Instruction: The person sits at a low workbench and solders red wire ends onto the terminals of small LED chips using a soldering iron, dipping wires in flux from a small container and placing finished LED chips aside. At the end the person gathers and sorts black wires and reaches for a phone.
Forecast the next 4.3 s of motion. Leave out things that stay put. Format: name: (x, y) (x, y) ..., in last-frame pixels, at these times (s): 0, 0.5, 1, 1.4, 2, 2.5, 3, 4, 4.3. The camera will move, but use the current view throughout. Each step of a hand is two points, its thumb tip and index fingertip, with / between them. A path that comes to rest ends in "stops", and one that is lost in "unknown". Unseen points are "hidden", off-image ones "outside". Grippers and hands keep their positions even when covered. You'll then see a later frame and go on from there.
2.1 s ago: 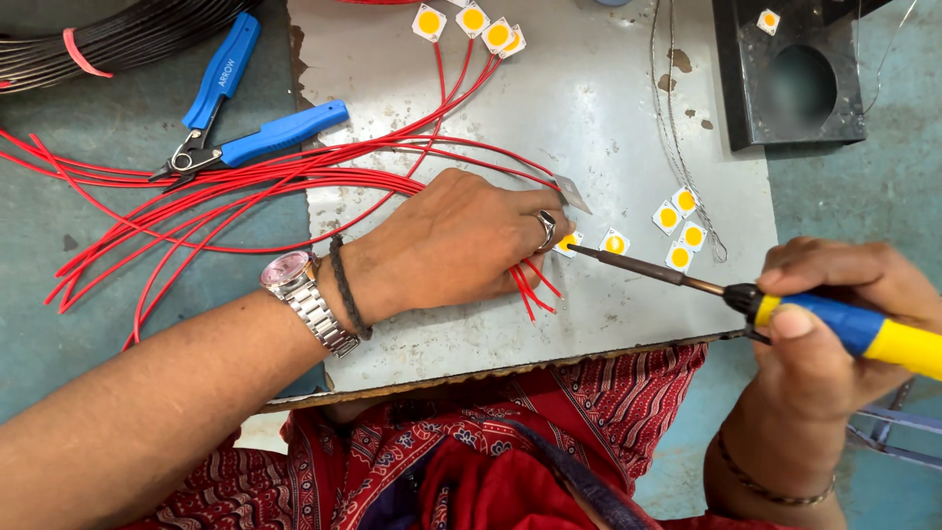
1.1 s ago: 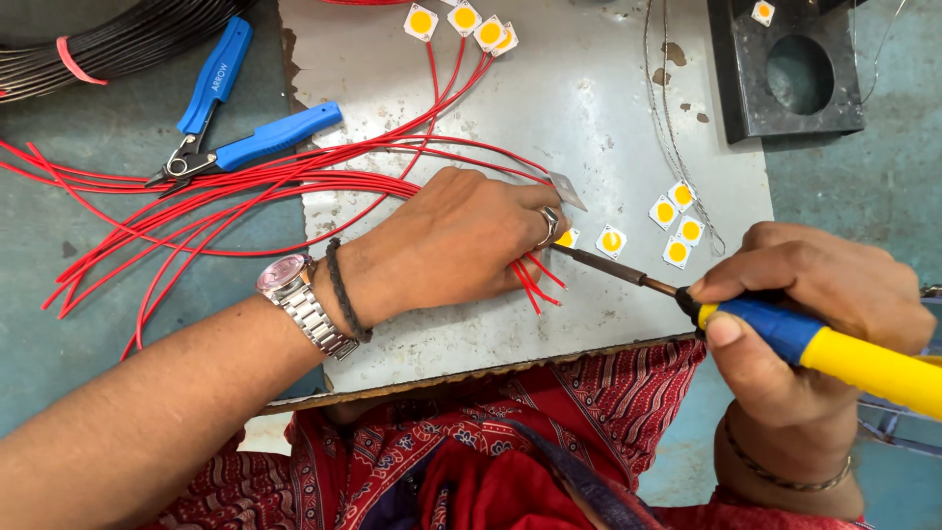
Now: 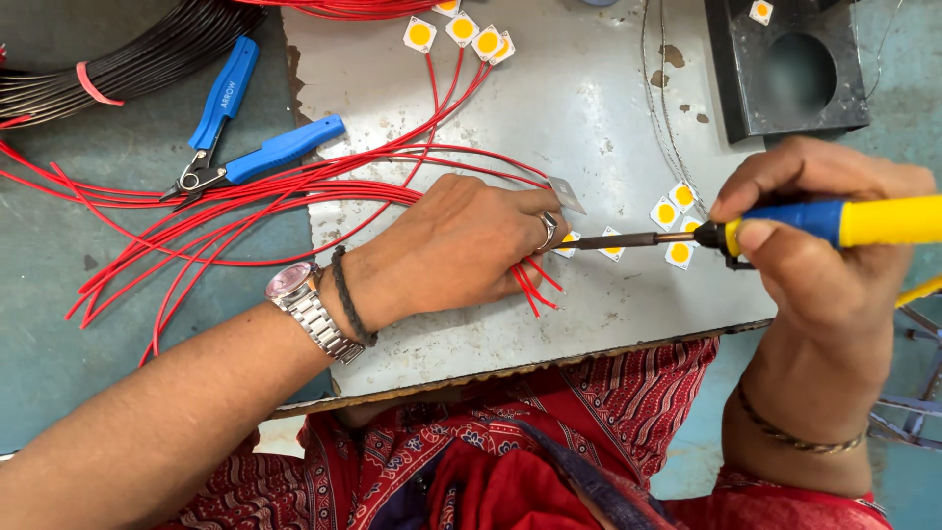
yellow and blue soldering iron: (751, 233) (764, 263) (740, 272) (740, 277) (744, 272) (843, 269) (717, 217) (681, 211) (689, 200)
bunch of red wires: (309, 188) (305, 193) (312, 184) (309, 187) (309, 184) (309, 185) (289, 185) (340, 184) (355, 174)
white and yellow LED chip: (567, 241) (567, 241) (567, 241) (567, 241) (567, 241) (565, 239) (558, 191) (586, 202) (586, 202)
white and yellow LED chip: (611, 244) (611, 244) (611, 244) (611, 244) (611, 244) (611, 244) (611, 244) (592, 252) (599, 244)
left hand: (529, 260)/(532, 241) (529, 266)/(535, 240) (528, 258)/(529, 239) (527, 257)/(532, 240) (528, 256)/(534, 236) (530, 259)/(547, 235) (512, 206)/(521, 187) (564, 276)/(569, 253) (560, 270)/(572, 247)
right hand: (753, 231)/(739, 216) (776, 264)/(767, 240) (738, 275)/(729, 249) (737, 276)/(729, 249) (745, 277)/(741, 246) (879, 276)/(879, 226) (653, 258)/(680, 239) (601, 263)/(655, 226) (613, 256)/(666, 213)

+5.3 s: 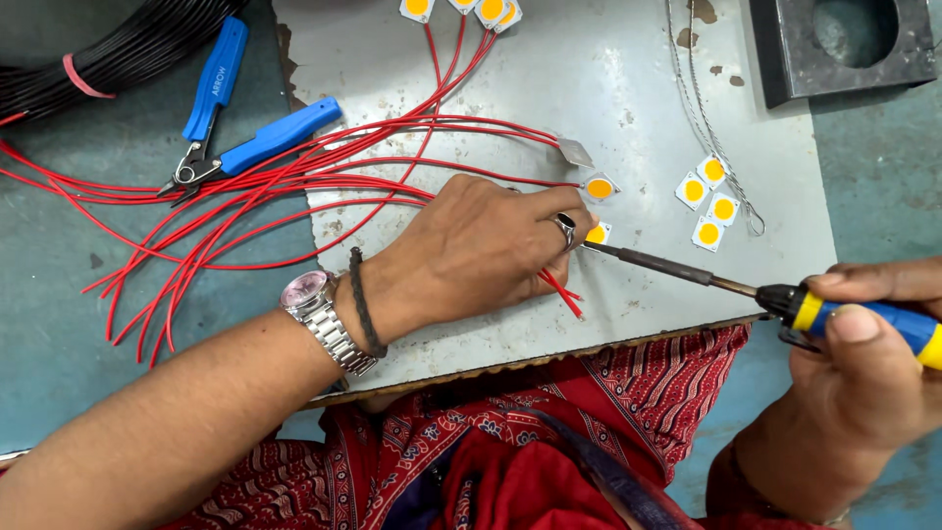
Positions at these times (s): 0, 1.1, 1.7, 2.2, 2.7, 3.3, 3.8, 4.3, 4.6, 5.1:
yellow and blue soldering iron: (807, 311) (793, 313) (892, 277) (786, 175) (737, 178) (737, 197) (734, 213) (855, 335) outside (808, 385)
bunch of red wires: (302, 180) (303, 175) (290, 175) (299, 173) (311, 163) (314, 176) (302, 204) (283, 266) (286, 234) (280, 233)
white and yellow LED chip: (599, 188) (599, 188) (599, 188) (606, 131) (612, 157) (600, 208) (600, 214) (588, 236) stops
white and yellow LED chip: (596, 234) (596, 234) (596, 234) (629, 155) hidden hidden hidden hidden hidden hidden
white and yellow LED chip: (708, 234) (708, 234) (708, 234) (636, 231) (620, 243) (604, 254) (598, 260) (587, 267) stops
white and yellow LED chip: (692, 190) (692, 190) (692, 190) (649, 202) (617, 208) (619, 224) stops
LED chip with silver back: (574, 152) (574, 152) (574, 152) (578, 147) (582, 142) (575, 171) stops
left hand: (552, 268)/(561, 238) (556, 263)/(560, 245) (553, 264)/(561, 242) (577, 191)/(576, 167) (579, 214)/(592, 185) (570, 273)/(570, 263) (563, 292)/(585, 270) (558, 335)/(597, 318) (552, 312)/(577, 294) (542, 305)/(557, 292)
right hand: (876, 328)/(866, 299) (811, 322)/(816, 316) (937, 304)/outside (710, 224)/(756, 196) (644, 255)/(698, 218) (629, 276)/(694, 234) (617, 289)/(695, 249) (780, 392)/(832, 348) outside (867, 396)/(856, 379)

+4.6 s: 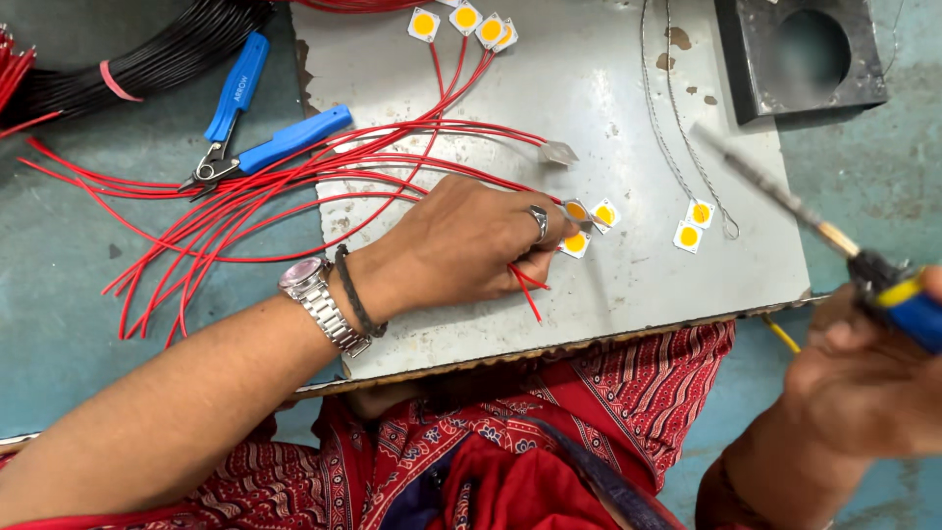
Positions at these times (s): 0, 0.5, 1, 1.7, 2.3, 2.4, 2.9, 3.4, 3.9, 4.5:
yellow and blue soldering iron: (892, 290) (759, 308) (719, 302) (744, 294) (784, 191) (725, 168) (698, 152) (702, 161) (713, 158) (884, 276)
bunch of red wires: (309, 171) (302, 173) (303, 161) (299, 162) (295, 162) (298, 162) (321, 141) (331, 147) (341, 139) (315, 151)
white and yellow LED chip: (575, 211) (575, 211) (575, 211) (575, 211) (563, 114) (563, 124) (565, 137) stops
white and yellow LED chip: (574, 241) (574, 241) (574, 241) (574, 241) (563, 127) (563, 133) hidden hidden hidden hidden
white and yellow LED chip: (603, 215) (603, 215) (603, 215) (603, 215) (603, 215) (603, 215) (590, 225) (584, 231) (593, 228) (573, 224)
left hand: (539, 251)/(561, 234) (530, 249)/(543, 236) (522, 243)/(550, 223) (520, 243)/(556, 225) (514, 158)/(509, 144) (529, 145)/(530, 123) (571, 206)/(577, 185) (564, 238)/(566, 227) (572, 237)/(582, 219) (544, 258)/(557, 222)
right hand: outside/(901, 301) (804, 307)/(799, 302) (734, 301)/(739, 287) (787, 298)/(785, 289) (783, 265)/(801, 198) (684, 228)/(713, 193) (606, 228)/(677, 175) (604, 235)/(681, 186) (613, 232)/(692, 174) outside/(880, 302)

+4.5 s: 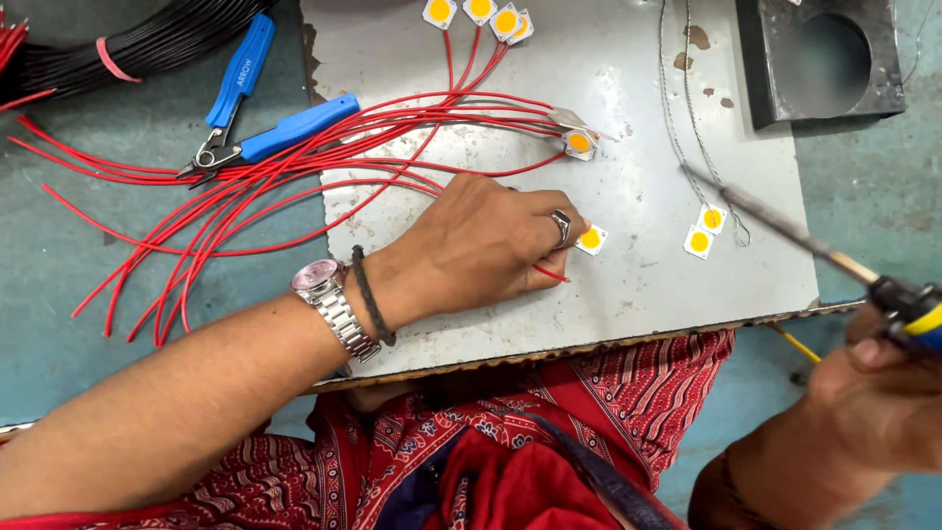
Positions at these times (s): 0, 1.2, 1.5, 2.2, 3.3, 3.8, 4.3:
yellow and blue soldering iron: (905, 306) (740, 308) (770, 299) (764, 314) (791, 317) (758, 302) (747, 303)
bunch of red wires: (316, 156) (306, 151) (304, 153) (298, 156) stops
left hand: (554, 276)/(570, 239) (548, 274)/(540, 237) (545, 276)/(535, 239) (547, 278)/(539, 246) stops
right hand: outside/(900, 332) (764, 317)/(776, 306) (802, 310)/(809, 303) (781, 334)/(789, 327) (841, 330)/(836, 319) (794, 302)/(796, 298) (786, 307)/(791, 300)

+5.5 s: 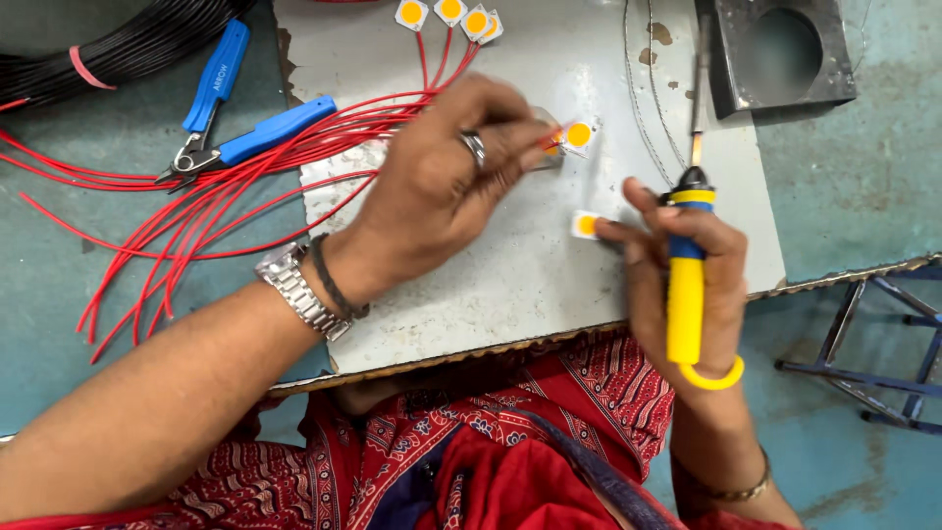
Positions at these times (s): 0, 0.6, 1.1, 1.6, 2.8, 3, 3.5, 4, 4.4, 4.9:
yellow and blue soldering iron: (692, 199) (678, 225) (723, 278) (707, 221) (907, 282) (863, 308) (749, 264) (734, 262) stops
bunch of red wires: (287, 156) (291, 206) (343, 271) (341, 194) (349, 148) (347, 142) (320, 127) (315, 125) (307, 130) (308, 132)
white and yellow LED chip: (587, 225) (582, 249) (602, 279) (590, 250) (581, 227) stops
left hand: (534, 163)/(554, 129) (536, 276)/(532, 265) (573, 329)/(578, 317) (573, 293)/(572, 277) (571, 256)/(550, 246) (570, 248)/(550, 239) (537, 232)/(524, 225) (532, 226)/(510, 223) (530, 237)/(517, 225) (535, 239)/(515, 231)
right hand: (641, 243)/(675, 223) (579, 277)/(650, 250) (632, 323)/(701, 310) (616, 276)/(684, 244) (938, 344)/(914, 314) (914, 337)/(874, 316) (783, 267)/(780, 261) (760, 261)/(765, 262) (751, 275)/(758, 270) (758, 268)/(765, 266)

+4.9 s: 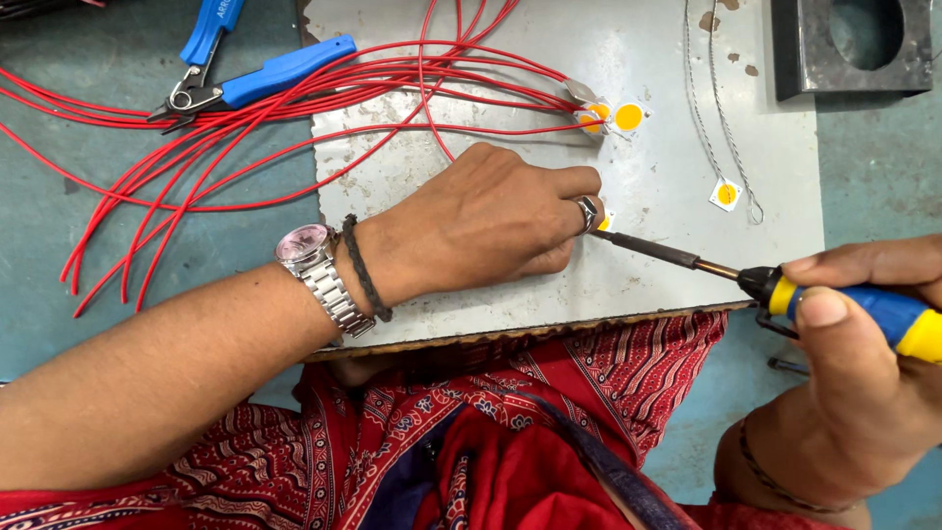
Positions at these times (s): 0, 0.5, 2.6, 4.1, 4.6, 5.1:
bunch of red wires: (302, 96) (296, 95) (300, 150) hidden hidden (255, 238)
white and yellow LED chip: (603, 222) (603, 222) (605, 176) hidden hidden hidden
left hand: (559, 242)/(536, 230) (554, 240)/(534, 227) (585, 246)/(582, 238) unknown
right hand: (819, 301)/(824, 297) (836, 306)/(830, 298) outside (556, 395)/(539, 363) (533, 344)/(525, 313) (529, 339)/(521, 310)

